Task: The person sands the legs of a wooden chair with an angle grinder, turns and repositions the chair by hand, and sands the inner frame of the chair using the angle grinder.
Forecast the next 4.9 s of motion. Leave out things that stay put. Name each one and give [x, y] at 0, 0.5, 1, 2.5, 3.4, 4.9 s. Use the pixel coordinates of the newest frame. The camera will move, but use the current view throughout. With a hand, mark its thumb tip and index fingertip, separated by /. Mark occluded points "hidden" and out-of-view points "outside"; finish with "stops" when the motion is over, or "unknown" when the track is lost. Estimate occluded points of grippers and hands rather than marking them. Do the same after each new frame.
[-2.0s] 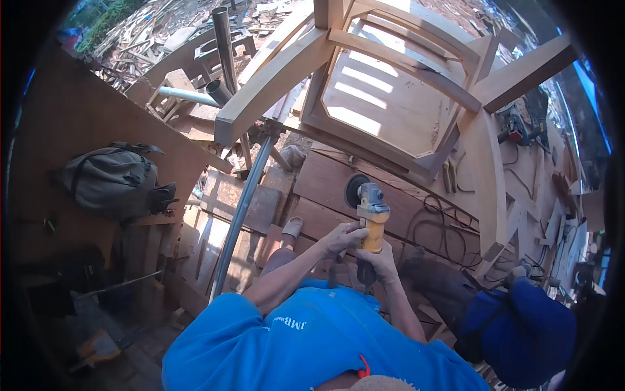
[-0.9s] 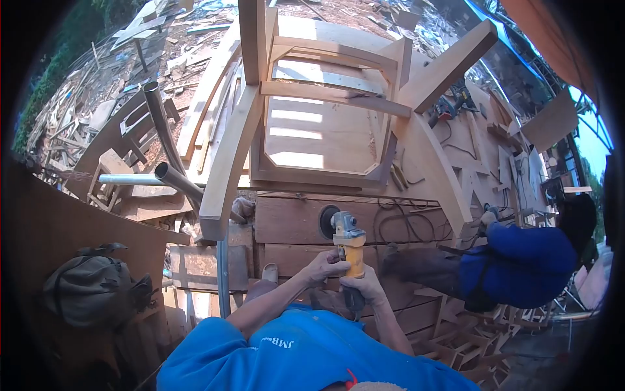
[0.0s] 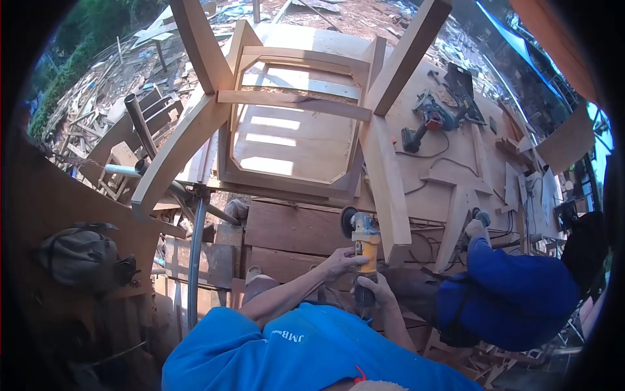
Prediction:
yellow angle grinder: [366, 254] [405, 232] [401, 194] [378, 188] stops
wooden chair frame: [293, 115] [293, 115] [293, 115] [293, 115] [275, 125] [278, 121]
left hand: [366, 258]/[370, 255] [391, 230]/[405, 233] [350, 260]/[351, 257] [158, 222]/[163, 209] [137, 169]/[159, 179] [133, 167]/[157, 165]
right hand: [361, 278]/[358, 275] [404, 256]/[387, 250] [390, 211]/[399, 208] [417, 192]/[419, 185] [370, 206]/[397, 178] [400, 196]/[408, 185]

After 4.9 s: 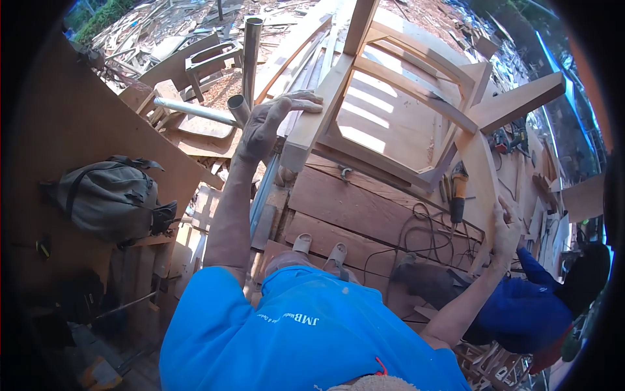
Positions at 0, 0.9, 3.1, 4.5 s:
wooden chair frame: [405, 106] [407, 106] hidden [371, 187]
left hand: [287, 100]/[314, 108] [298, 87]/[311, 83] unknown

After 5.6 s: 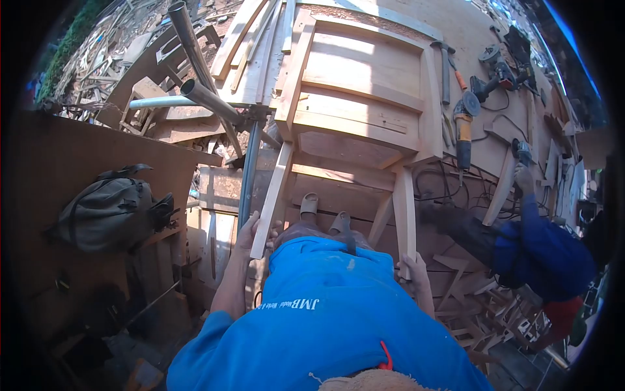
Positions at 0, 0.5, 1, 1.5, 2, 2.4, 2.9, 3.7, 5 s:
yellow angle grinder: [464, 129] [464, 129] [464, 129] [465, 127] [465, 123] [469, 105] [458, 91] [473, 118] [467, 121]
wooden chair frame: [352, 142] [349, 141] [356, 137] [349, 143] [349, 144] [353, 147] [345, 160] [346, 157] [351, 148]
left hand: [259, 214]/[274, 220] [267, 216]/[277, 224] [263, 219]/[272, 229] [265, 220]/[270, 234] [268, 230]/[269, 239] [279, 225]/[270, 232] [276, 240]/[265, 248] [272, 243]/[262, 247] [279, 236]/[270, 235]
right hand: [404, 255]/[405, 252] [404, 251]/[402, 252] [417, 247]/[407, 253] [465, 158]/[478, 158] [460, 150]/[472, 145] [466, 132]/[469, 133] [460, 118]/[457, 119] [464, 135]/[474, 136] [454, 143]/[471, 138]

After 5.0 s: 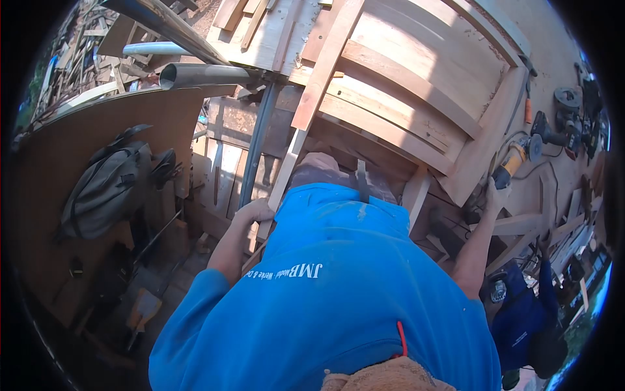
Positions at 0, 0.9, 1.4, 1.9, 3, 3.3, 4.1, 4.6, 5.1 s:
wooden chair frame: [381, 135] [382, 141] [381, 131] [378, 127] [380, 139] [377, 135] [378, 136] [380, 139] [374, 147]
left hand: [281, 219]/[273, 209] [288, 207]/[275, 200] [290, 200]/[277, 191] [289, 200]/[279, 193] [275, 197]/[276, 197] [283, 195]/[278, 190] [295, 183]/[282, 176] [295, 187]/[280, 180] [292, 200]/[281, 190]
right hand: [491, 176]/[509, 179] [444, 121]/[464, 104] [420, 109]/[445, 89] [414, 108]/[444, 87] [407, 108]/[442, 83] [412, 110]/[442, 84] [418, 123]/[434, 100] [419, 128]/[428, 105] [413, 132]/[423, 105]

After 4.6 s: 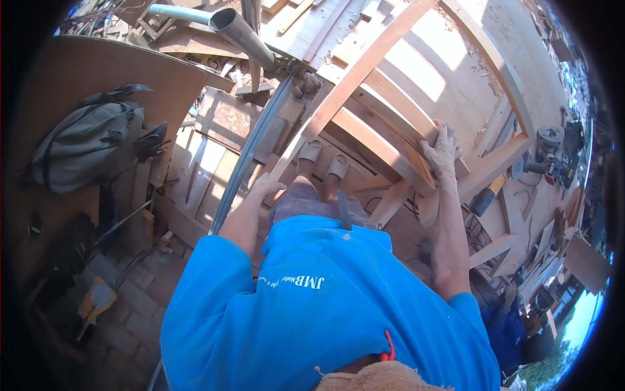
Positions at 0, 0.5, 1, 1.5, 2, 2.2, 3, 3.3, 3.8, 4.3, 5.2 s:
wooden chair frame: [383, 149] [377, 155] [378, 153] [372, 146] [380, 154] [382, 161] [377, 167] [381, 179] [387, 201] [375, 199] [381, 189]
left hand: [285, 188]/[269, 180] [280, 201]/[268, 190] [276, 201]/[266, 188] [268, 212]/[261, 204] [265, 218]/[260, 208] [270, 224]/[261, 212] [274, 236]/[280, 231] [283, 244]/[285, 239] [313, 232]/[310, 218] [325, 225]/[322, 214] [358, 194]/[344, 190]
right hand: [424, 141]/[435, 121] [418, 144]/[430, 121] [436, 168]/[458, 153] [400, 236]/[407, 231] [383, 253]/[375, 253] [381, 257]/[373, 255] [378, 276]/[377, 276] [375, 277]/[374, 275] [374, 286]/[371, 284] [372, 288]/[372, 285] [363, 284]/[362, 280]

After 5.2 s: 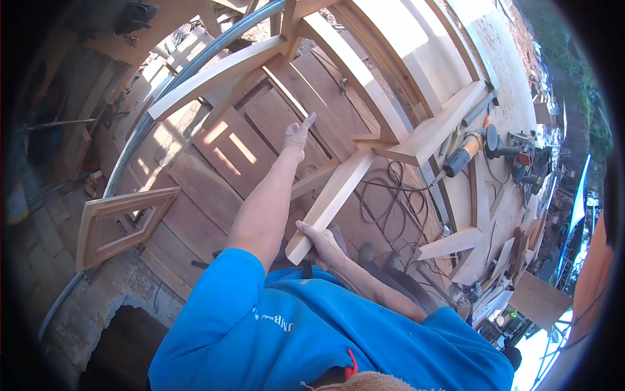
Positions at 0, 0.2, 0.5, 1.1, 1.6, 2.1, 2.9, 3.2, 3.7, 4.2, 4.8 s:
wooden chair frame: [347, 93] [342, 88] [341, 93] [347, 84] [348, 88] [327, 128] [510, 322] [573, 225] [575, 155] [532, 51] [487, 19]
left hand: [314, 115]/[296, 124] [316, 108]/[300, 120] [319, 107]/[311, 115] [315, 109]/[312, 108] [317, 110]/[314, 110] [278, 152]/[275, 148] unknown
right hand: [300, 223]/[297, 228] [302, 223]/[293, 226] [352, 232]/[349, 228] [400, 64]/[408, 58] [409, 63]/[416, 57] [427, 122]/[437, 108] [504, 359]/[539, 328] [529, 308]/[541, 294] [549, 241]/[551, 235] [524, 96]/[526, 101] [471, 26]/[469, 28]

